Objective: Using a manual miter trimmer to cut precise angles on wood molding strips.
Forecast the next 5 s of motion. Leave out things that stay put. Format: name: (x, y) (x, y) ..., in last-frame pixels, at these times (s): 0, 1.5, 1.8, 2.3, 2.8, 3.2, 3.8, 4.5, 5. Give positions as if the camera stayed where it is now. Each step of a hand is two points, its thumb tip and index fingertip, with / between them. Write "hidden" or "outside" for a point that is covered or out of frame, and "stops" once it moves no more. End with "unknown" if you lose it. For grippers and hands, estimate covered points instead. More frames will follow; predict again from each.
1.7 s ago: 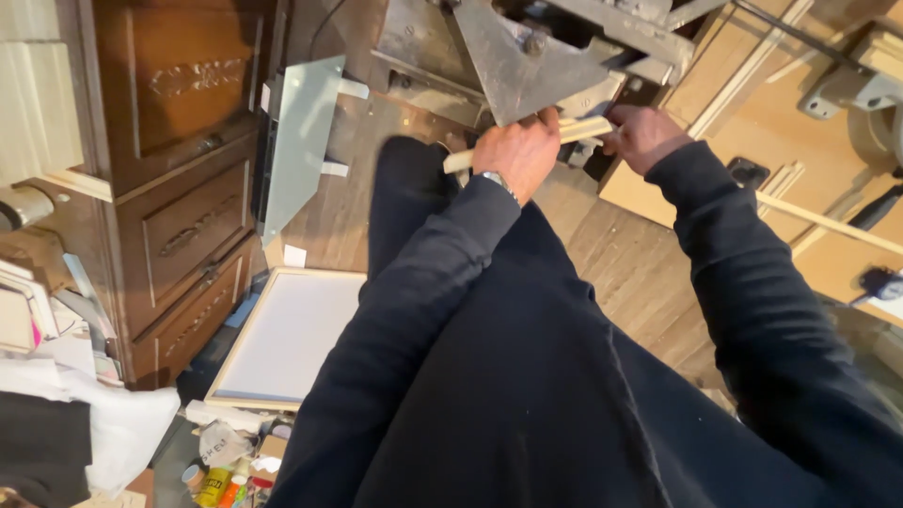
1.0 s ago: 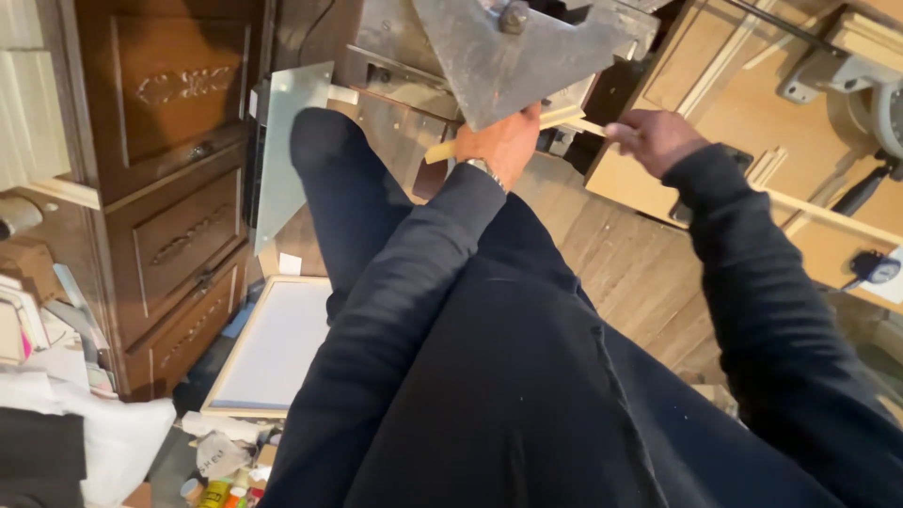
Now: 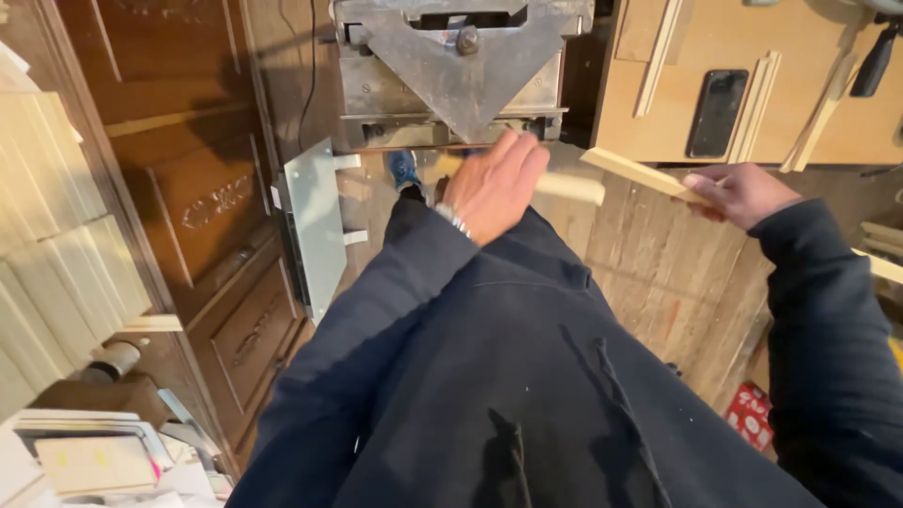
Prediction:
short mitered wood strip: (543, 182) (255, 127) (255, 124) (296, 202) (328, 195) (288, 120) (343, 114) (342, 106) (238, 125)
long thin wood molding strip: (734, 209) (541, 109) (533, 106) (522, 111) (520, 113) (520, 111) (516, 109) (492, 105) (440, 121)
left hand: (527, 170)/(532, 160) (255, 117)/(260, 118) (284, 142)/(284, 136) (303, 188)/(324, 177) (323, 185)/(341, 178) (295, 126)/(303, 108) (331, 118)/(338, 104) (327, 120)/(330, 108) (245, 128)/(249, 110)
right hand: (688, 177)/(688, 190) (471, 127)/(454, 91) (465, 119)/(453, 93) (459, 120)/(446, 91) (459, 122)/(446, 97) (459, 118)/(447, 94) (452, 113)/(443, 89) (365, 173)/(348, 123) (337, 149)/(320, 105)

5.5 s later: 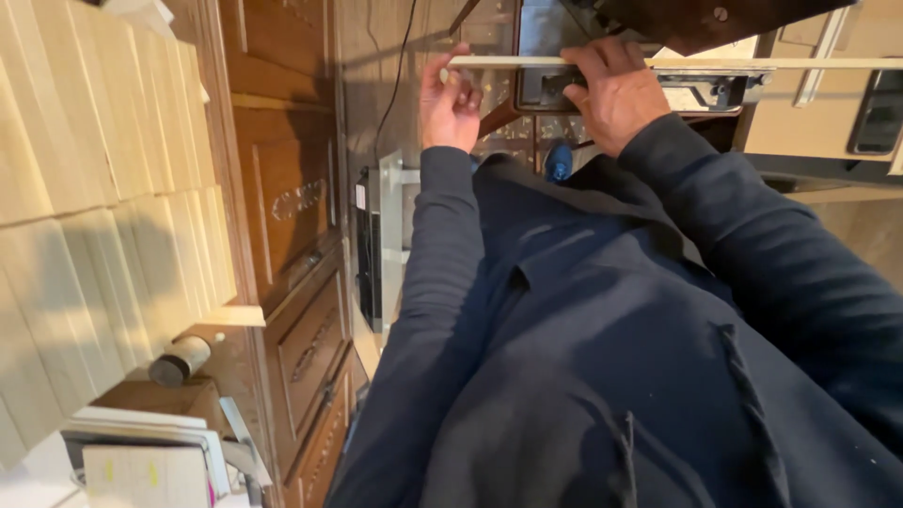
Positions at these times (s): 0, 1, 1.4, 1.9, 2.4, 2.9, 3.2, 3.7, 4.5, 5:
short mitered wood strip: (449, 79) (458, 79) (402, 98) (569, 47) (572, 39) (579, 44) (580, 45) (587, 45) (566, 45) (554, 46)
long thin wood molding strip: (680, 62) (677, 59) (698, 60) (779, 41) (825, 24) (805, 38) (790, 46) (789, 38) (819, 24) (829, 16)
left hand: (455, 75)/(444, 58) (451, 67)/(445, 57) (388, 74)/(376, 53) (564, 32)/(572, 18) (561, 38)/(561, 34) (562, 40)/(564, 37) (562, 44)/(564, 38) (569, 42)/(571, 34) (549, 42)/(553, 36) (529, 33)/outside
right hand: (573, 93)/(568, 53) (570, 89)/(568, 54) (578, 86)/(582, 33) (584, 88)/(601, 23) (606, 102)/(625, 32) (820, 29)/(807, 41) (795, 46)/(788, 51) (821, 55)/(810, 55) (609, 90)/(615, 30) (605, 92)/(607, 36)

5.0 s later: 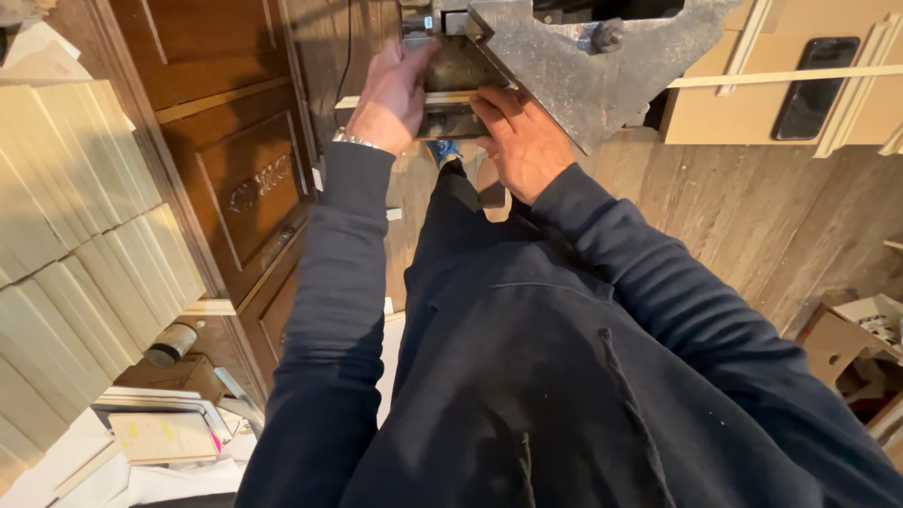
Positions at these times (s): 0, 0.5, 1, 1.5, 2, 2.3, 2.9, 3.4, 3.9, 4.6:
short mitered wood strip: (440, 96) (441, 79) (464, 80) (469, 89) (474, 93) (476, 91) (477, 91) (475, 90) (476, 91) (480, 95)
left hand: (415, 85)/(432, 44) (438, 86)/(439, 66) (446, 71)/(451, 60) (453, 86)/(463, 77) (458, 93)/(463, 83) (458, 93)/(465, 81) (458, 95)/(462, 83) (456, 97)/(462, 80) (462, 94)/(464, 82) (473, 89)/(476, 82)
right hand: (483, 147)/(475, 100) (483, 147)/(471, 101) (483, 146)/(470, 101) (504, 153)/(497, 110) (699, 84)/(702, 87) (703, 91)/(695, 94) (704, 93)/(696, 90) (703, 97)/(697, 93) (706, 91)/(698, 90) (708, 78)/(697, 81)

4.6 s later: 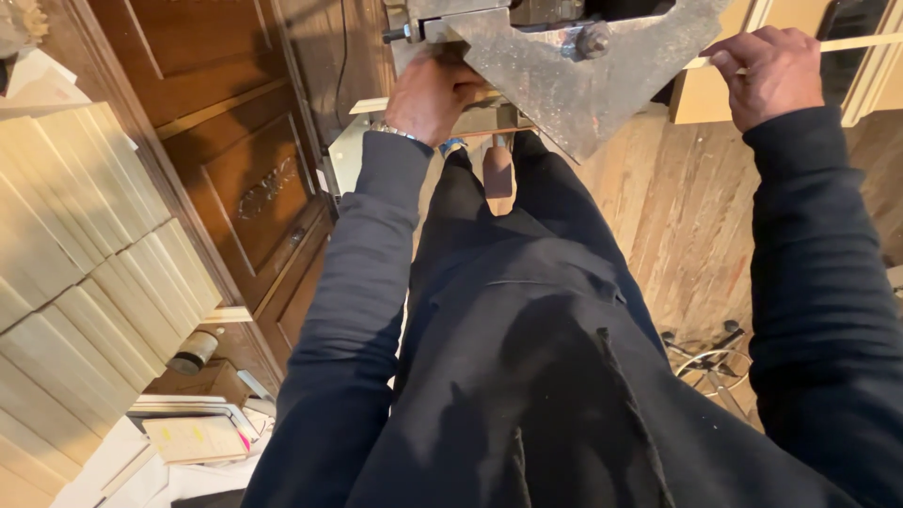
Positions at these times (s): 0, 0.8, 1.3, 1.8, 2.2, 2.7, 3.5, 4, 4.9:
right hand: (731, 61)/(718, 64) (732, 58)/(725, 60) (731, 45)/(740, 33) (660, 71)/(647, 57) (623, 73)/(620, 49) (619, 78)/(620, 48) (579, 94)/(583, 61) (588, 92)/(584, 63) (597, 83)/(596, 60)

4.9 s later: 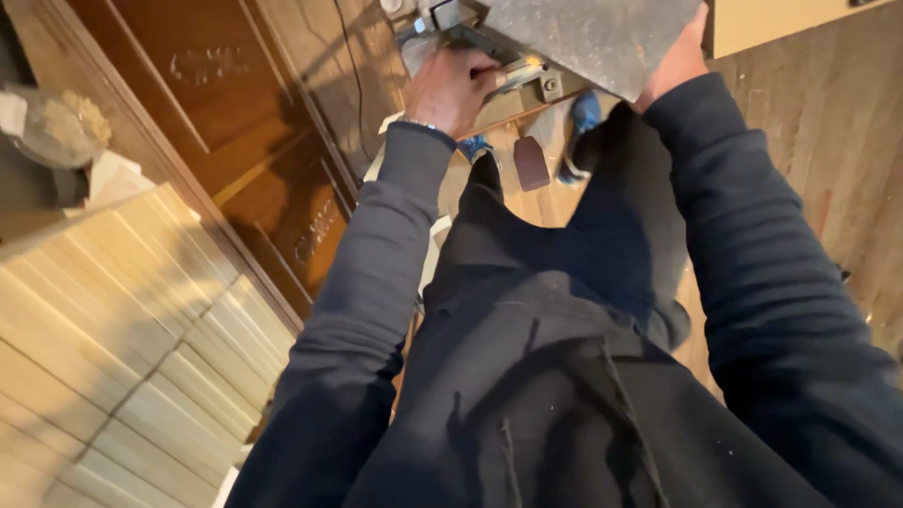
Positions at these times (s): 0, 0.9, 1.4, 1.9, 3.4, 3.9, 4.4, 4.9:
long thin wood molding strip: hidden hidden hidden hidden (690, 1) (694, 8) (698, 14) outside
left hand: (499, 75)/(493, 70) (497, 80)/(492, 71) (498, 79)/(495, 70) (499, 79)/(496, 70) (492, 85)/(484, 76) (488, 83)/(482, 75) (491, 89)/(485, 80) (491, 93)/(489, 84)
right hand: (611, 51)/(604, 29) (617, 55)/(603, 36) (613, 50)/(600, 30) (604, 53)/(602, 33) (604, 57)/(592, 33) (603, 62)/(592, 43) (601, 71)/(592, 37) (651, 36)/(649, 15)

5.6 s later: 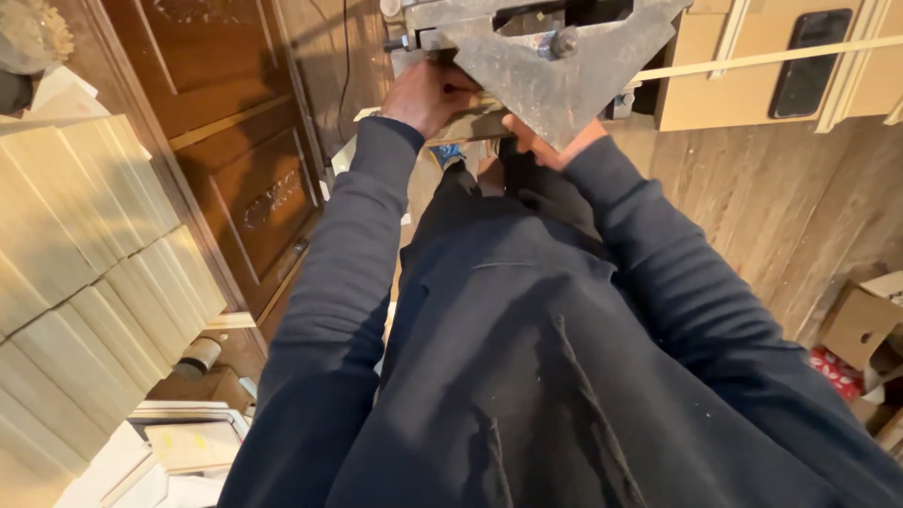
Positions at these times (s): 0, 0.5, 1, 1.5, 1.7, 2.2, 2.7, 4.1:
long thin wood molding strip: (657, 73) (659, 80) (660, 77) (641, 79) (641, 79) (641, 79) (641, 79) (695, 52)
left hand: (473, 99)/(472, 91) (477, 102)/(473, 90) (477, 100)/(474, 91) (468, 88)/(466, 84) (477, 79)/(470, 75) (478, 50)/(471, 47) (495, 42)/(481, 38) (475, 85)/(474, 82)
right hand: (511, 123)/(515, 118) (542, 92)/(517, 113) (512, 178)/(521, 157) (487, 181)/(490, 159) (486, 192)/(486, 175) (486, 207)/(488, 193) (489, 209)/(490, 196) (611, 49)/(623, 33)

